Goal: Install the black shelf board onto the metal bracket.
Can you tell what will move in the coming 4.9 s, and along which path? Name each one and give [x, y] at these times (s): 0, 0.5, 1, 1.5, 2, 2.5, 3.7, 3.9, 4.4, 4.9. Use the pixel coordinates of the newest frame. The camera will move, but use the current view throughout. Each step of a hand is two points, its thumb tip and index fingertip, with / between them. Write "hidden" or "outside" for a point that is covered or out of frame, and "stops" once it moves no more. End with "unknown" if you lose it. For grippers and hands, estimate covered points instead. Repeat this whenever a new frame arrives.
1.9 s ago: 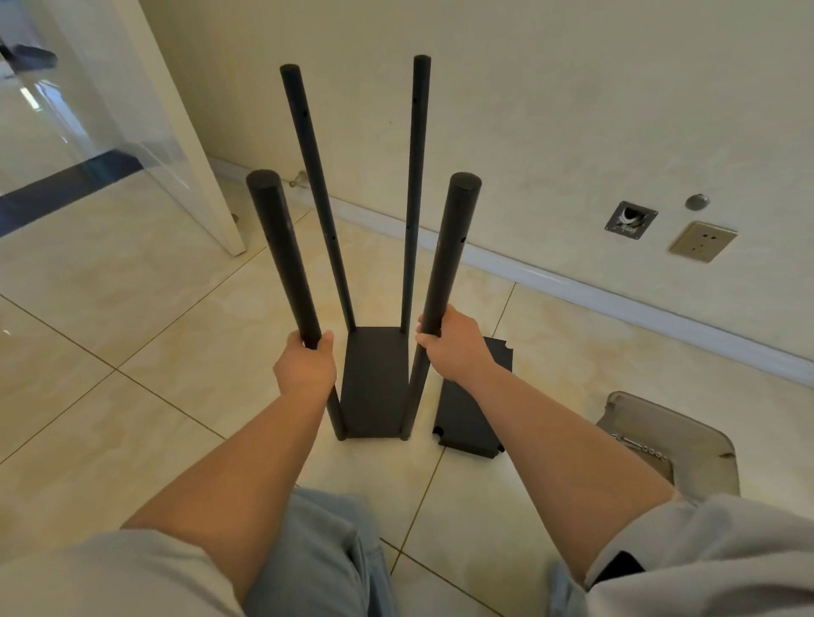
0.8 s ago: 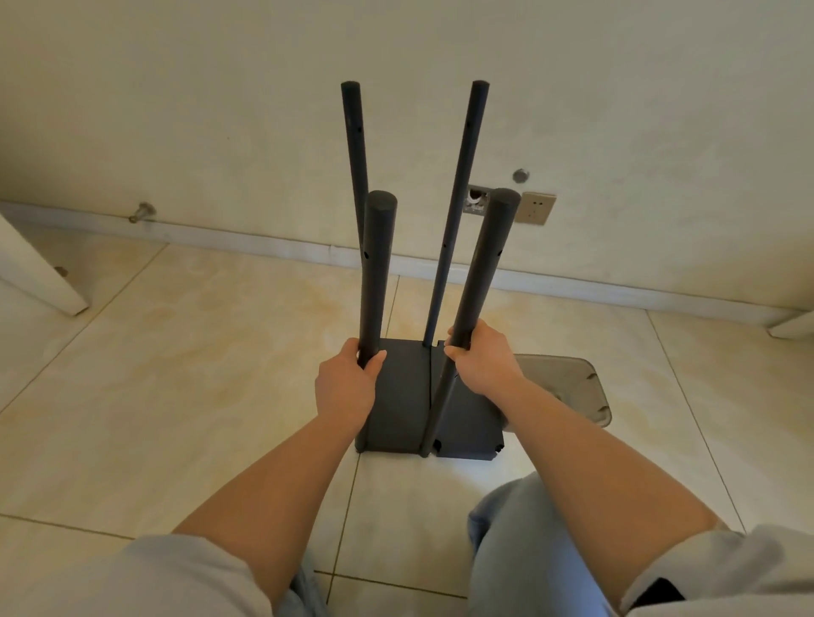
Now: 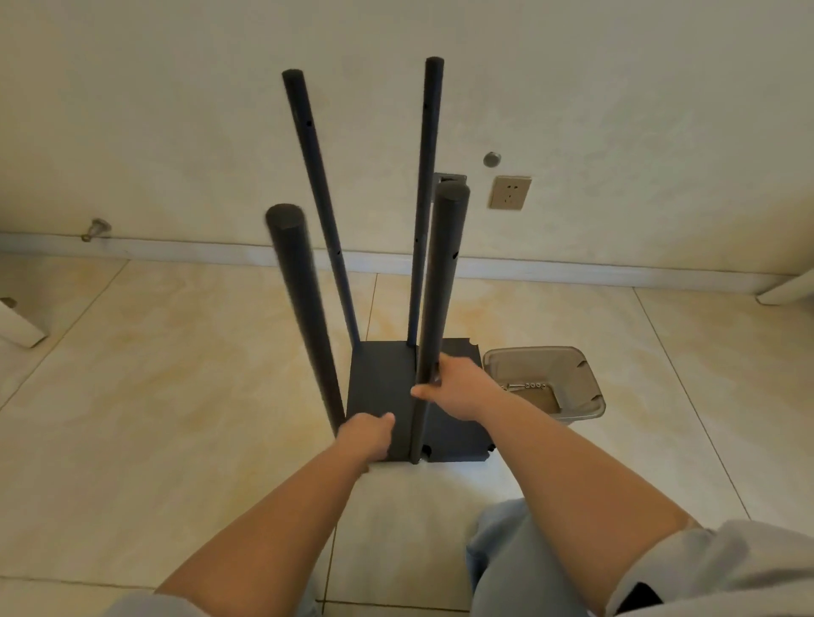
black shelf board: [454, 426] [454, 426] [454, 426] [454, 426] [475, 369] [488, 372] [507, 327] [548, 290] outside hidden
left hand: [382, 413]/[376, 428] [464, 404]/[449, 380] [465, 397]/[452, 378] [456, 401]/[441, 391] [438, 408]/[413, 402] [453, 416]/[431, 400] [451, 376]/[430, 357] [476, 340]/[453, 320] [660, 234]/[560, 138] [435, 32]/outside
right hand: [412, 384]/[419, 367] [461, 377]/[444, 373] [477, 399]/[479, 385] [466, 402]/[479, 392] [479, 420]/[493, 414] [501, 431]/[502, 426] [506, 395]/[510, 384] [533, 369]/[532, 357] [722, 206]/[705, 176] [544, 68]/[526, 33]

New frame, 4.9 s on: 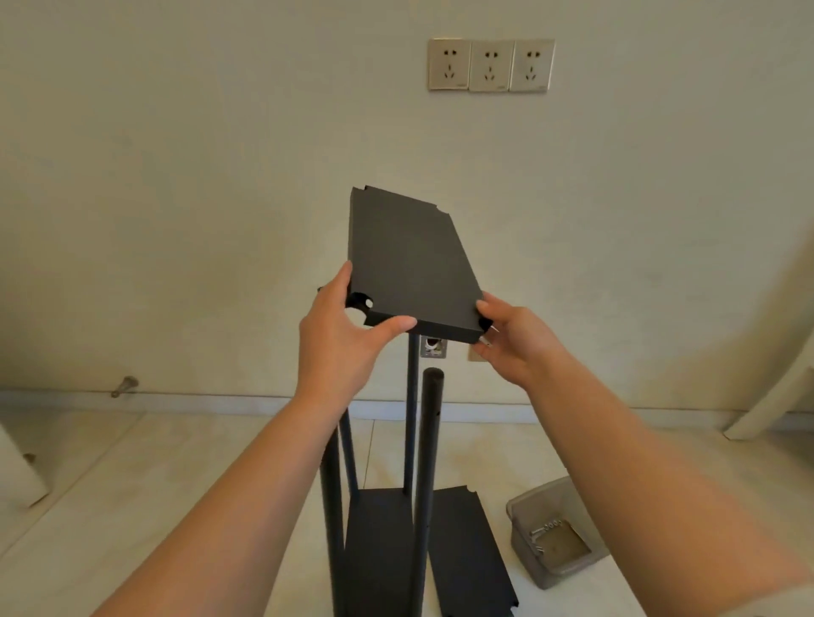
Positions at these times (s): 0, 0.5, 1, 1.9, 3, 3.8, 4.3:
black shelf board: [410, 261] [373, 304] [387, 330] [386, 417] [387, 456] [388, 477] [386, 485]
left hand: [414, 313]/[367, 257] [369, 369]/[315, 321] [377, 392]/[330, 347] [369, 488]/[336, 462] [363, 529]/[334, 499] [365, 554]/[336, 520] [362, 560]/[334, 533]
right hand: [475, 309]/[464, 291] [427, 356]/[415, 335] [448, 374]/[433, 360] [447, 453]/[432, 449] [439, 507]/[427, 499] [439, 537]/[425, 523] [438, 540]/[426, 539]

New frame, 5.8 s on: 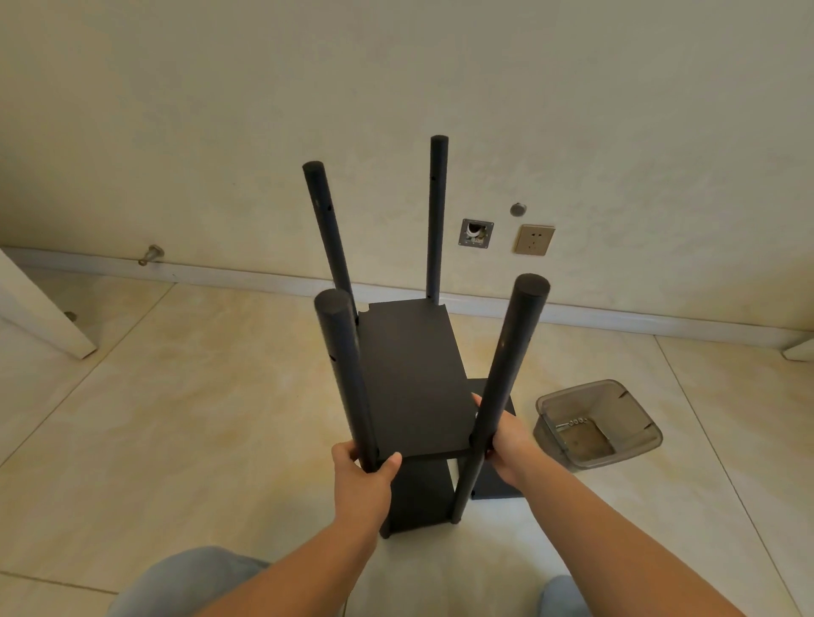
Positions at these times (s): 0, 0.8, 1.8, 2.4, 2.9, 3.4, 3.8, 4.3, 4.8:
black metal four-pole bracket: [420, 492] [438, 465] [516, 366] [519, 367] [522, 373] [521, 373] [526, 377] stops
black shelf board: [413, 377] [398, 377] [420, 349] [401, 373] [399, 385] stops
left hand: [397, 452]/[369, 442] [359, 431]/[344, 419] [400, 418]/[399, 421] [400, 443]/[400, 444] [398, 455]/[398, 457] [395, 424]/[394, 406] [395, 440]/[398, 431] [397, 438]/[398, 429] [421, 436]/[426, 414]
right hand: [486, 410]/[465, 413] [454, 392]/[455, 374] [400, 394]/[436, 353] [386, 422]/[407, 368] [397, 436]/[407, 383] [402, 442]/[415, 392] [411, 439]/[415, 421] [412, 436]/[407, 421] [466, 424]/[465, 410]

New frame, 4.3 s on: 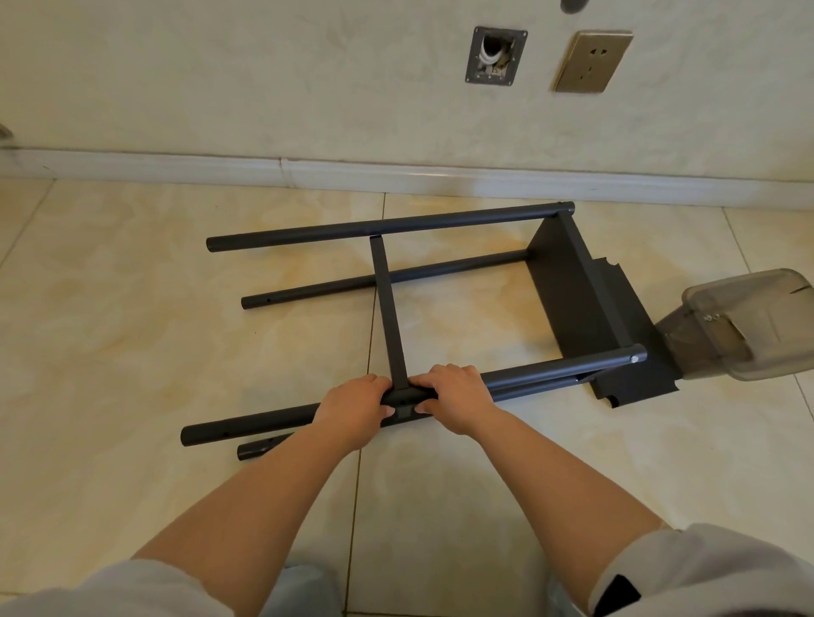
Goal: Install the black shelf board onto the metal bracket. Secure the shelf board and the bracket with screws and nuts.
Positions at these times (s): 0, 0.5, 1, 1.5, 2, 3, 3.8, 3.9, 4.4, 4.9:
translucent plastic hardware container: [744, 326] [744, 326] [744, 326] [744, 326] outside [730, 465] [514, 470] [500, 463] [481, 480] [451, 475]
left hand: [393, 401]/[392, 385] [427, 397]/[431, 362] [547, 388]/[570, 350] [590, 361]/[611, 327] [592, 362]/[606, 330] [494, 370]/[506, 325] [369, 412]/[371, 387] [373, 408]/[375, 387] [387, 405]/[403, 360] [394, 405]/[408, 360]
right hand: [414, 396]/[404, 372] [490, 377]/[486, 351] [586, 373]/[568, 347] [699, 373]/[693, 343] [709, 394]/[709, 375] [605, 475]/[589, 447] [435, 514]/[425, 498] [421, 517]/[412, 499] [389, 506]/[380, 469] [373, 492]/[355, 448]

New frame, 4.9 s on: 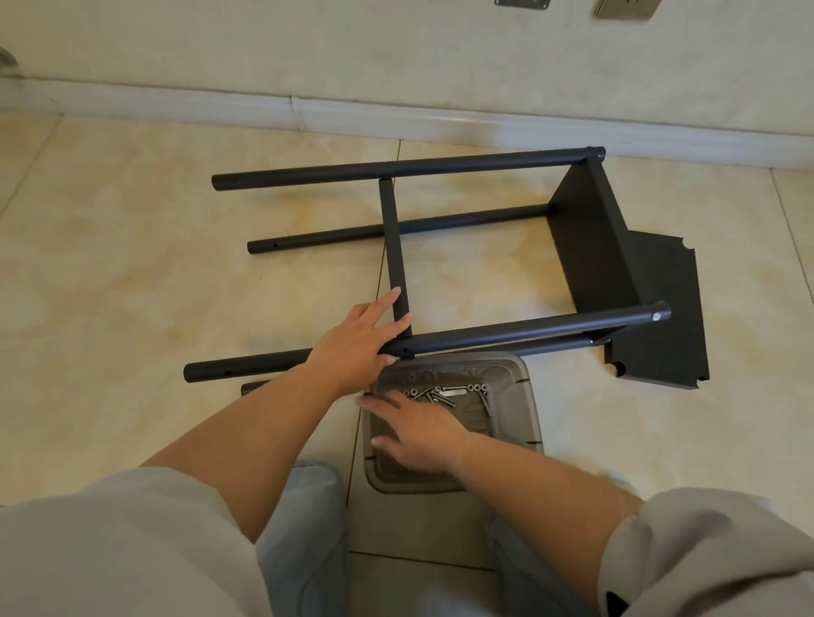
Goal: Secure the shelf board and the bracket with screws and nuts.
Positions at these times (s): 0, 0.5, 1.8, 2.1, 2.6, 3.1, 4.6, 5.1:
black shelf board: [394, 261] [406, 255] stops
silver screw: hidden [429, 432] [452, 430] [453, 412] [444, 367] [426, 344] [423, 340] hidden
left hand: [397, 350]/[414, 305] [408, 354]/[428, 305] [438, 345]/[431, 312] [437, 342]/[431, 288] [420, 351]/[429, 286] [423, 349]/[428, 289] [423, 344]/[428, 290] [420, 343]/[428, 290]
right hand: [371, 435]/[355, 392] [455, 418]/[447, 392] [461, 431]/[459, 423] [454, 419]/[450, 403] [436, 385]/[426, 379] [422, 364]/[409, 356] [415, 346]/[420, 350] [413, 332]/[417, 327]

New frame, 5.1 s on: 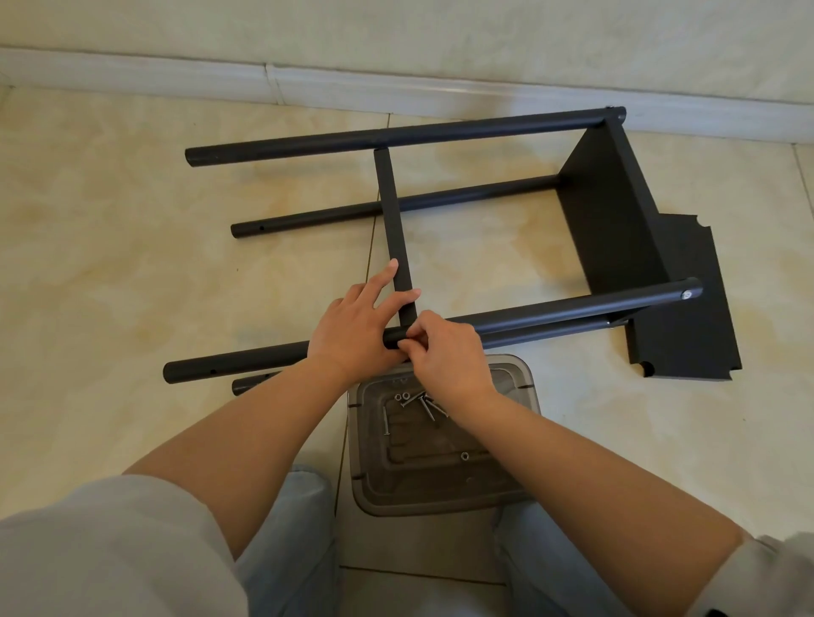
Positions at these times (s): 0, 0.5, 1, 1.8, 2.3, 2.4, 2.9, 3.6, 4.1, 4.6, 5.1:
black shelf board: [394, 238] [393, 240] [388, 250] [387, 251] [388, 249] [387, 249] [389, 251] [374, 268] stops
small silver nut: [406, 396] [406, 396] [406, 396] [403, 401] hidden hidden hidden [388, 358] hidden hidden hidden
left hand: [412, 344]/[420, 285] [418, 355]/[416, 283] [406, 350]/[407, 301] [405, 350]/[408, 300] [406, 351]/[409, 302] [406, 351]/[409, 302] [410, 355]/[409, 303] [372, 374]/[378, 328] [372, 375]/[378, 322] [372, 374]/[368, 306] [374, 374]/[369, 306]
right hand: [402, 334]/[408, 328] [401, 335]/[436, 325] [424, 340]/[430, 334] [409, 389]/[414, 395] [407, 398]/[409, 406] [411, 399]/[413, 407] [406, 345]/[404, 366] [396, 351]/[381, 351] [381, 346]/[374, 350] [374, 356]/[370, 359] [372, 356]/[371, 367]

